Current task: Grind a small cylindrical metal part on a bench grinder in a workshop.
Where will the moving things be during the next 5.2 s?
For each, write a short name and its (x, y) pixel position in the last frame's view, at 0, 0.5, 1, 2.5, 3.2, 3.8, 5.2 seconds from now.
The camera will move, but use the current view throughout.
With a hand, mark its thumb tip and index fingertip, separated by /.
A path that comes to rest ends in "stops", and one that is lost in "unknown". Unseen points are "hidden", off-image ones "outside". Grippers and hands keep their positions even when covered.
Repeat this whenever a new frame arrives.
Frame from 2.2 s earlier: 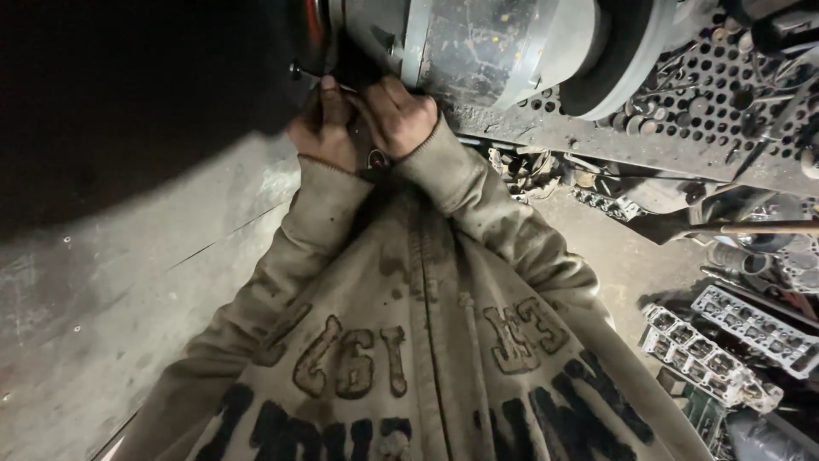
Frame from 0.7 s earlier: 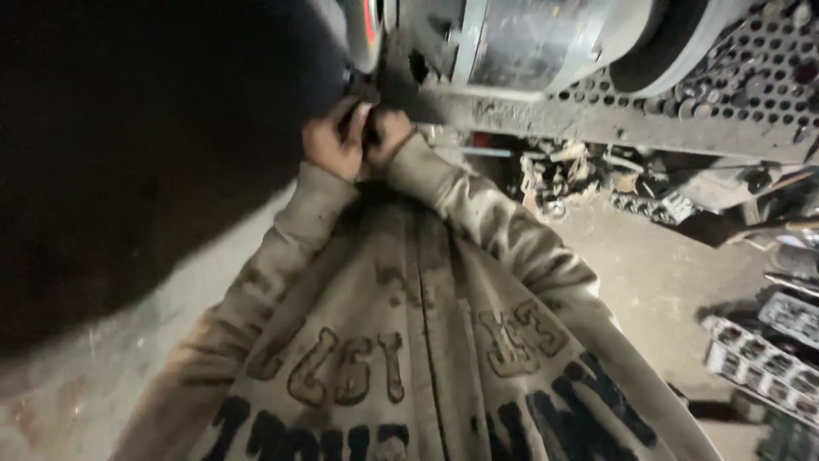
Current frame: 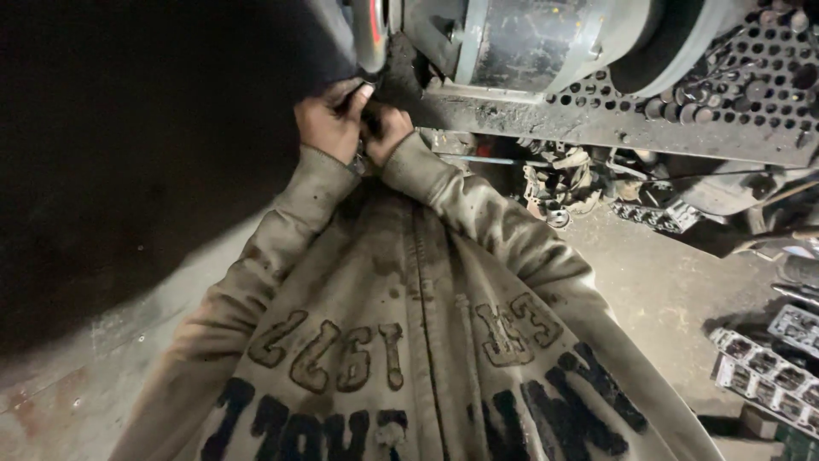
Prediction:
metal engine valve with shiny head: (367, 92) (371, 95) (372, 87) (373, 87) (374, 88) (411, 163) (646, 107)
left hand: (367, 90)/(361, 85) (372, 91)/(366, 86) (373, 87)/(373, 83) (375, 84)/(367, 79) (374, 87)/(368, 89) (418, 157)/(406, 138) (484, 201)/(494, 186)
right hand: (360, 127)/(363, 109) (361, 124)/(365, 109) (361, 121)/(363, 104) (364, 110)/(358, 103) (368, 106)/(366, 102) (424, 157)/(416, 141) (636, 101)/(644, 94)

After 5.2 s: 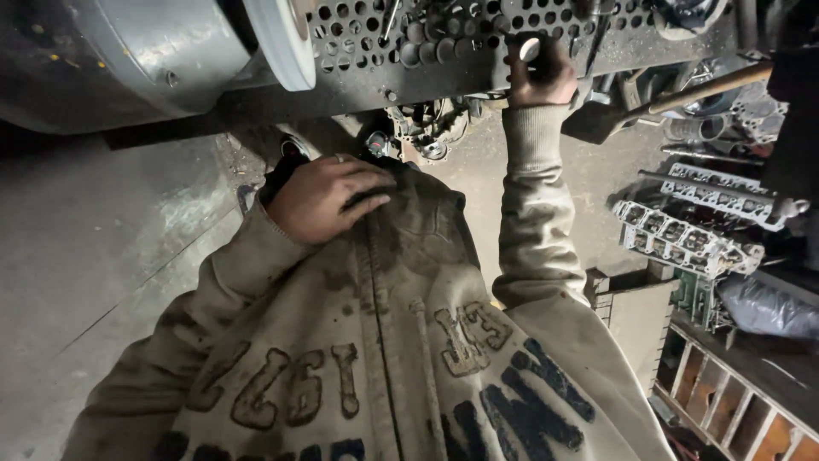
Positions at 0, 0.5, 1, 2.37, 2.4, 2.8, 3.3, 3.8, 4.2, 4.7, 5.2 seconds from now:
metal engine valve with shiny head: (530, 51) (548, 41) (552, 40) (522, 38) (522, 39) (544, 33) (565, 21) (541, 30) (500, 36) (516, 28) (501, 0)
left hand: (383, 202)/(391, 181) (380, 204)/(387, 183) (383, 206)/(364, 191) (378, 199)/(377, 181) (378, 199)/(377, 182) (379, 200)/(375, 184) (379, 200)/(379, 185) (378, 201)/(376, 186) (387, 209)/(380, 194) (380, 210)/(373, 194) (361, 203)/(364, 187)
right hand: (518, 46)/(525, 37) (535, 43)/(550, 25) (534, 36)/(549, 24) (505, 38)/(530, 13) (506, 38)/(532, 11) (526, 28)/(540, 7) (544, 17)/(571, 11) (525, 37)/(555, 19) (489, 47)/(502, 23) (516, 44)/(522, 24) (504, 31)/outside

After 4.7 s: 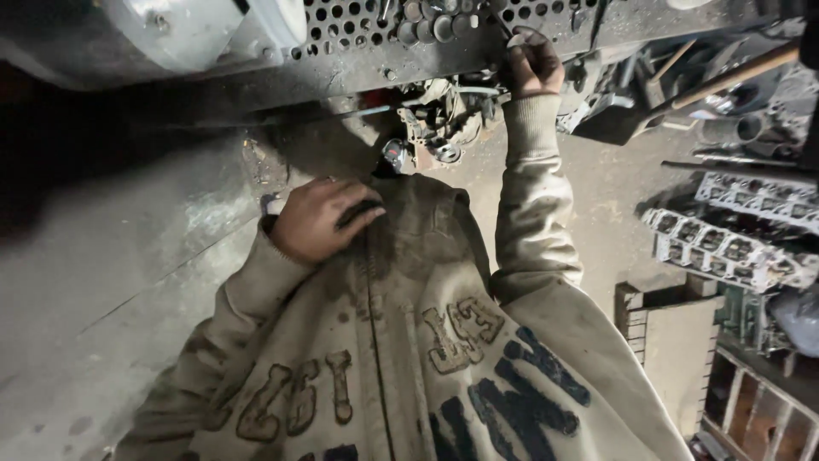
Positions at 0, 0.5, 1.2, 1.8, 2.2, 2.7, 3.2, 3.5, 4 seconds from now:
metal engine valve with shiny head: (513, 37) (497, 11) (451, 54) (378, 151) (382, 150) (386, 134) (419, 38) (465, 5) hidden
left hand: (378, 215)/(372, 200) (360, 208)/(364, 193) (351, 205)/(352, 191) (367, 170)/(358, 146) (369, 165)/(365, 143) (375, 160)/(367, 137) (369, 176)/(365, 149) (357, 176)/(355, 152) (353, 186)/(351, 164)
right hand: (513, 52)/(519, 33) (500, 40)/(514, 9) (443, 74)/(440, 42) (389, 154)/(377, 141) (394, 156)/(375, 130) (397, 135)/(388, 122) (419, 42)/(414, 38) (457, 9)/outside outside

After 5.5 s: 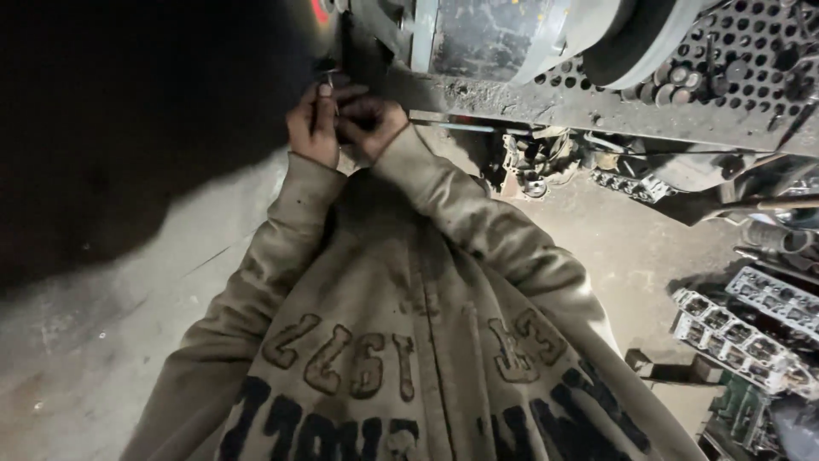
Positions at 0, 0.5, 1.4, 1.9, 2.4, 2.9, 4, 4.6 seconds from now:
dark metal engine valve: (330, 82) (343, 84) (346, 83) (329, 74) (335, 74) (329, 65) (320, 68) (320, 70)
left hand: (327, 89)/(347, 87) (341, 92)/(343, 92) (330, 109)/(333, 92) (309, 88)/(308, 80) (323, 78)/(318, 76) (320, 75)/(312, 66) stops
right hand: (338, 124)/(340, 116) (341, 121)/(345, 122) (358, 98)/(357, 119) (364, 107)/(356, 55) (352, 80)/(360, 59) (359, 92)/(365, 66) (344, 69)/(358, 57) (349, 82)/(352, 68)

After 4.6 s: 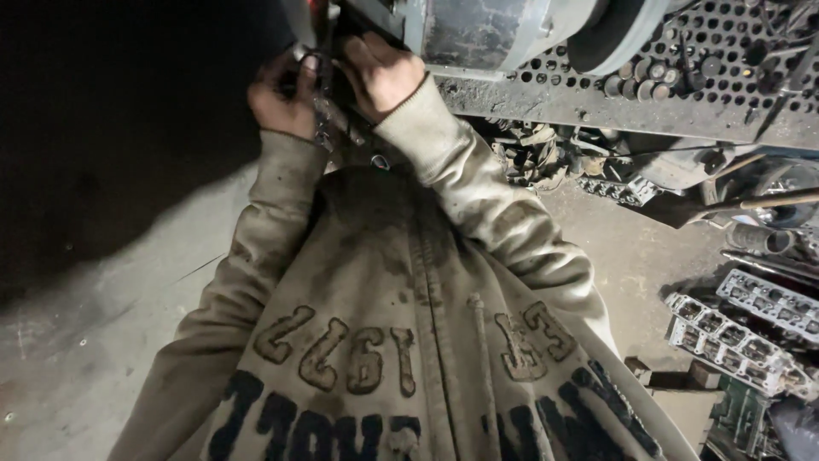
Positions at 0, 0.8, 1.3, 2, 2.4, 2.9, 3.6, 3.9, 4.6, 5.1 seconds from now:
dark metal engine valve: (315, 55) (329, 63) (334, 70) (331, 66) (335, 69) (337, 70) (334, 68) (399, 137) hidden hidden
left hand: (311, 63)/(304, 53) (338, 81)/(331, 70) (333, 108)/(327, 93) (324, 83)/(316, 66) (334, 83)/(321, 71) (327, 77)/(322, 73) (339, 89)/(327, 70) (382, 142)/(374, 120) (613, 238)/(615, 227) (540, 213)/(547, 199)
right hand: (345, 67)/(349, 52) (345, 59)/(363, 44) (352, 61)/(365, 53) (369, 78)/(367, 60) (360, 73)/(378, 64) (366, 75)/(376, 60) (356, 67)/(385, 76) (418, 153)/(425, 134) (683, 78)/(671, 60) unknown

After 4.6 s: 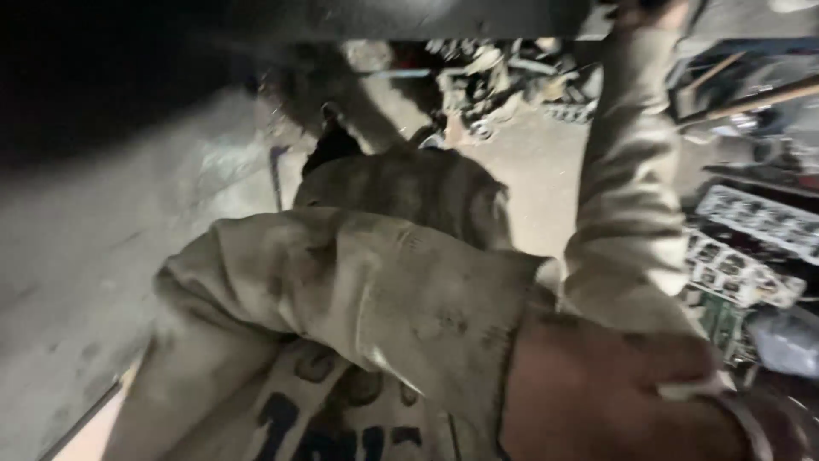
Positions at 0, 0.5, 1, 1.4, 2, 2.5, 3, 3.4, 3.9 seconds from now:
dark metal engine valve: hidden hidden hidden (458, 66) (271, 100) (230, 68) (235, 74) (240, 69) (241, 70)
left hand: (582, 220)/(582, 210) (505, 191)/(511, 174) (502, 143)/(516, 125) (432, 71)/(442, 24) (276, 108)/(278, 94) (234, 92)/(249, 78) (235, 86)/(252, 84) (238, 85)/(248, 79) (238, 88)/(244, 79)

